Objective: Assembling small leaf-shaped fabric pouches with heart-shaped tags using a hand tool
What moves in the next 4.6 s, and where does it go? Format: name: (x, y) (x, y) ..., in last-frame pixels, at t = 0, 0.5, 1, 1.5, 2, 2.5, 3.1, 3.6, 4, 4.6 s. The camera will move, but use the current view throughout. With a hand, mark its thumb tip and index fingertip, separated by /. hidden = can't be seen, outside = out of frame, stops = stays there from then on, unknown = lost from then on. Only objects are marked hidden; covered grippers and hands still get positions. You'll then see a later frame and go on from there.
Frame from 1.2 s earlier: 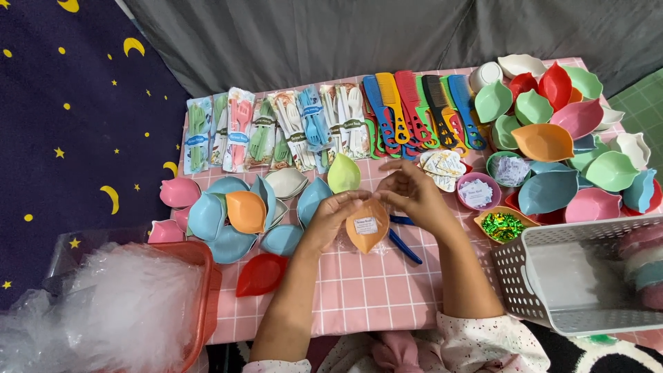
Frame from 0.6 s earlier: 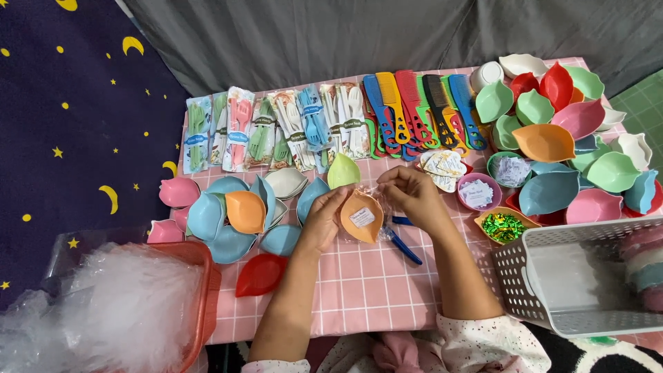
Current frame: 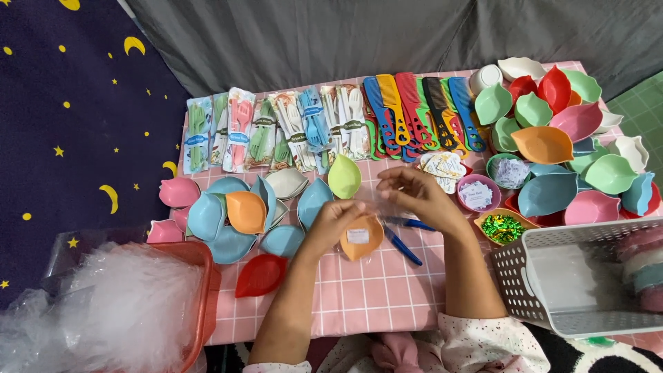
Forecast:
orange leaf-shaped dish in a clear bag with a white label: (362, 235) (362, 250) (365, 250) (363, 254) (365, 254) (366, 245) (364, 238) (371, 243) (372, 239) (370, 232)
left hand: (363, 204)/(372, 203) (370, 213)/(377, 215) (375, 217)/(376, 216) (372, 220)/(373, 220) (369, 223)/(373, 222) (377, 220)/(380, 213) (367, 206)/(372, 203) (376, 211)/(379, 208) (381, 212)/(376, 202) (366, 203)/(368, 197)
right hand: (381, 199)/(376, 179) (378, 209)/(368, 210) (376, 209)/(372, 214) (374, 217)/(366, 211) (377, 223)/(367, 217) (379, 212)/(374, 209) (377, 205)/(372, 205) (381, 202)/(378, 192) (377, 200)/(371, 190) (376, 199)/(371, 201)

